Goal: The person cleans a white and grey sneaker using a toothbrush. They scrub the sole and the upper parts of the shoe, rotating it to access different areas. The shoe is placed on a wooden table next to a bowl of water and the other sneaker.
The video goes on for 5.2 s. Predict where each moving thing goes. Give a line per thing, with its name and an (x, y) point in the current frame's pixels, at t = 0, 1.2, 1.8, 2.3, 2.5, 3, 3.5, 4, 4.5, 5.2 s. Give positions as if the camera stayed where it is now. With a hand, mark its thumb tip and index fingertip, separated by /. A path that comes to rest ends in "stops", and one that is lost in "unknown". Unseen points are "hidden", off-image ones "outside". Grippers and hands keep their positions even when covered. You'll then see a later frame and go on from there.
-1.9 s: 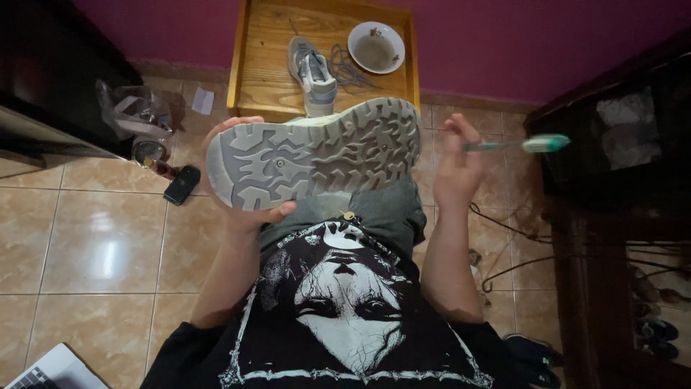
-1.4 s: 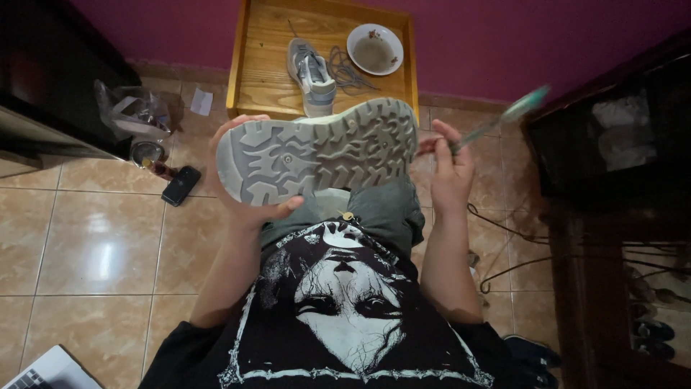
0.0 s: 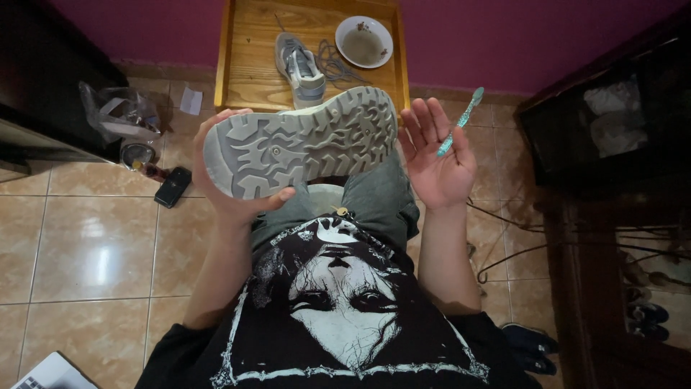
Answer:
white and grey chunky sneaker: (300, 146) (301, 145) (299, 144) (300, 144) (299, 144) (299, 145) (298, 145) (297, 145) (296, 145) (311, 159)
left hand: (304, 190)/(225, 115) (305, 192)/(228, 114) (304, 192)/(225, 112) (304, 191)/(228, 113) (304, 191)/(227, 114) (303, 192)/(225, 113) (302, 192)/(224, 115) (303, 193)/(224, 114) (301, 197)/(220, 116) (316, 217)/(247, 129)
right hand: (460, 128)/(435, 99) (461, 127)/(435, 98) (458, 128)/(434, 99) (458, 128)/(434, 98) (458, 128)/(434, 98) (457, 128)/(432, 99) (456, 130)/(431, 99) (455, 129)/(430, 99) (455, 129)/(433, 97) (457, 127)/(450, 94)

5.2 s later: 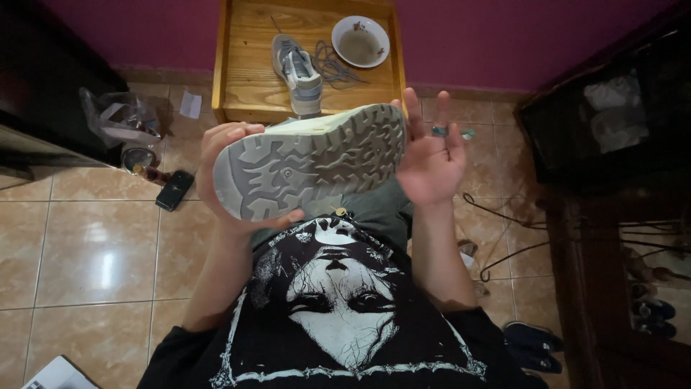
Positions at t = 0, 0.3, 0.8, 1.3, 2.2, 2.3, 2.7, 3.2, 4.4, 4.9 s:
white and grey chunky sneaker: (309, 161) (312, 161) (314, 166) (283, 144) (280, 143) (280, 144) (283, 145) (284, 138) (302, 165) (301, 123)
green toothbrush: (451, 133) (444, 136) (437, 139) (444, 140) (444, 140) (444, 140) (446, 142) (455, 102) (459, 134) (449, 136)
left hand: (315, 218)/(245, 131) (317, 215)/(249, 130) (319, 220)/(253, 136) (287, 206)/(205, 123) (286, 202)/(185, 123) (287, 201)/(186, 122) (288, 204)/(190, 121) (293, 187)/(197, 119) (311, 213)/(237, 131) (311, 172)/(230, 116)
right hand: (455, 128)/(447, 95) (446, 134)/(438, 97) (442, 141)/(428, 98) (453, 140)/(441, 99) (455, 142)/(443, 100) (454, 142)/(443, 100) (454, 143)/(442, 101) (417, 143)/(407, 125) (471, 136)/(467, 94) (460, 134)/(456, 95)

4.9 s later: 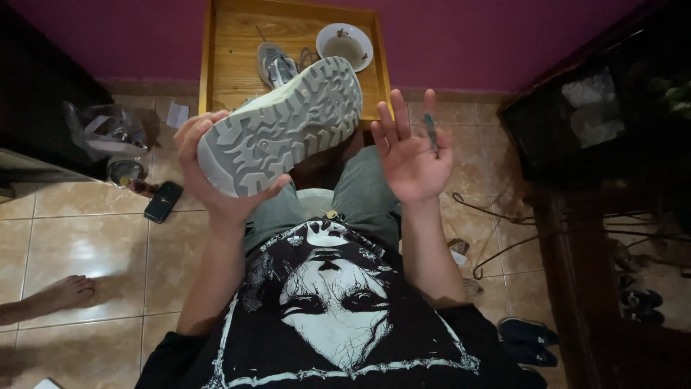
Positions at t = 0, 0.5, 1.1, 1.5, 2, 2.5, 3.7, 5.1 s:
white and grey chunky sneaker: (281, 126) (275, 127) (267, 124) (268, 124) (260, 123) (250, 127) (267, 130) (270, 132)
green toothbrush: (432, 134) (438, 119) (347, 120) (335, 142) (350, 119) (354, 116) (340, 141) (427, 132)
left hand: (294, 175)/(208, 122) (289, 177)/(201, 121) (287, 175)/(197, 124) (287, 173)/(197, 127) (281, 175)/(181, 130) (278, 181)/(173, 135) (290, 176)/(200, 130) (286, 191)/(178, 129)
right hand: (442, 131)/(436, 93) (405, 137)/(387, 130) (371, 153)/(360, 146) (364, 161)/(355, 154) (376, 153)/(369, 145) (383, 147)/(375, 143) (366, 161)/(357, 156) (429, 145)/(414, 102)

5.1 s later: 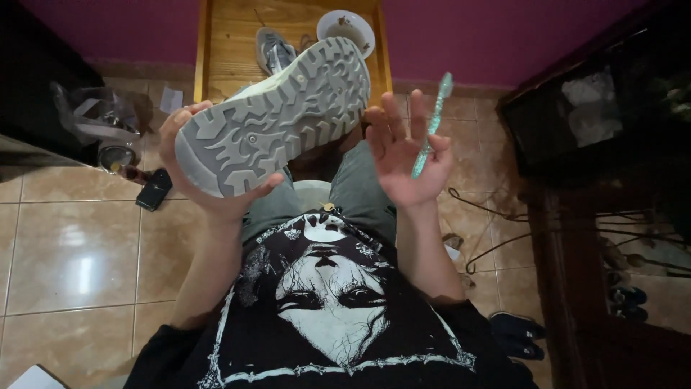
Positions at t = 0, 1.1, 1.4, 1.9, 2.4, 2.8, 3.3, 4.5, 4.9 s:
white and grey chunky sneaker: (275, 121) (271, 121) (271, 126) (270, 122) (268, 124) (265, 120) (277, 128) (315, 103) (301, 102)
green toothbrush: (433, 125) (426, 87) (331, 151) (335, 138) (334, 136) (344, 112) (384, 92) (420, 119) (410, 113)
left hand: (290, 182)/(181, 115) (288, 182)/(185, 120) (292, 176)/(196, 120) (290, 169)/(203, 119) (291, 173)/(203, 121) (287, 163)/(199, 116) (296, 192)/(214, 131) (278, 136)/(234, 101) (288, 148)/(229, 124)
right hand: (434, 138)/(421, 94) (408, 134)/(404, 117) (372, 162)/(360, 151) (365, 158)/(357, 141) (360, 157)/(354, 141) (367, 146)/(359, 131) (394, 125)/(389, 116) (355, 144)/(384, 115) (372, 139)/(360, 113)

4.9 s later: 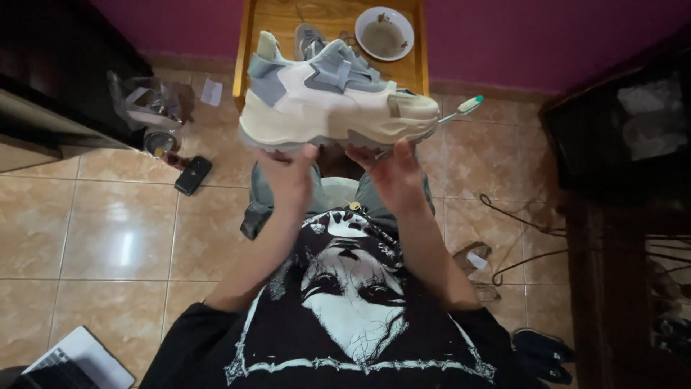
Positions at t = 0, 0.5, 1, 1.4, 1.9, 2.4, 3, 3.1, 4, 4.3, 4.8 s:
white and grey chunky sneaker: (335, 100) (282, 92) (260, 87) (281, 101) (347, 97) (301, 85) (274, 81) (276, 82) stops
green toothbrush: (445, 118) (418, 122) (415, 120) (429, 120) (475, 123) (435, 115) (394, 106) (387, 109) (328, 138) (337, 132) (338, 130)
left hand: (318, 146)/(262, 118) (285, 128)/(229, 118) (271, 120)/(193, 122) (270, 144)/(230, 121) (298, 139)/(281, 121) (277, 128)/(233, 123) (256, 136)/(208, 110) (255, 136)/(212, 106) (280, 135)/(212, 127) (285, 133)/(213, 129) (289, 132)/(219, 126)
right hand: (403, 142)/(393, 114) (400, 138)/(377, 133) (402, 136)/(386, 150) (406, 140)/(393, 146) (427, 143)/(425, 118) (444, 135)/(411, 151) (400, 142)/(403, 111) (393, 144)/(394, 115) (348, 169)/(338, 143) (353, 169)/(346, 143) (356, 163)/(349, 139)

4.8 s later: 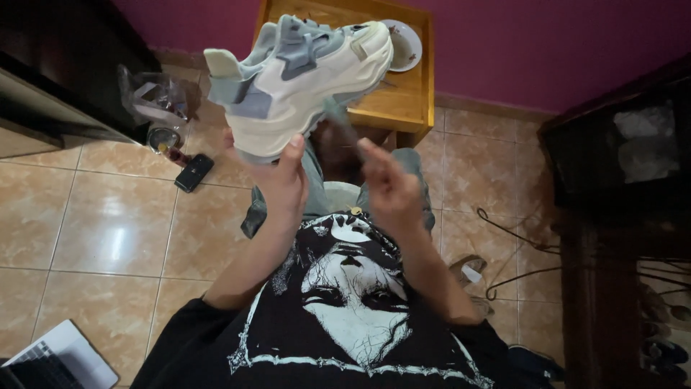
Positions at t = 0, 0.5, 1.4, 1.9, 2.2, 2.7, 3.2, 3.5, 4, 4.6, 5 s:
white and grey chunky sneaker: (300, 82) (296, 81) (316, 88) (316, 86) (314, 87) (307, 86) (321, 90) (302, 89) (308, 93) (303, 98) (300, 97)
green toothbrush: (352, 134) (376, 126) (353, 147) (362, 136) (348, 144) (384, 125) (345, 153) (444, 114) (418, 115) (382, 134) (382, 130)
left hand: (304, 133)/(236, 123) (296, 135)/(232, 118) (313, 140)/(248, 127) (294, 133)/(259, 116) (293, 135)/(261, 114) (284, 140)/(255, 117) (302, 143)/(259, 119) (281, 146)/(259, 122) (272, 154)/(251, 125) (285, 152)/(248, 118) (284, 152)/(244, 121)
right hand: (367, 168)/(362, 143) (390, 161)/(389, 135) (375, 171)/(366, 150) (379, 163)/(369, 141) (370, 169)/(361, 147) (401, 163)/(393, 137) (372, 178)/(363, 155) (440, 148)/(439, 129) (420, 157)/(422, 131) (401, 164)/(398, 142) (403, 162)/(397, 141)

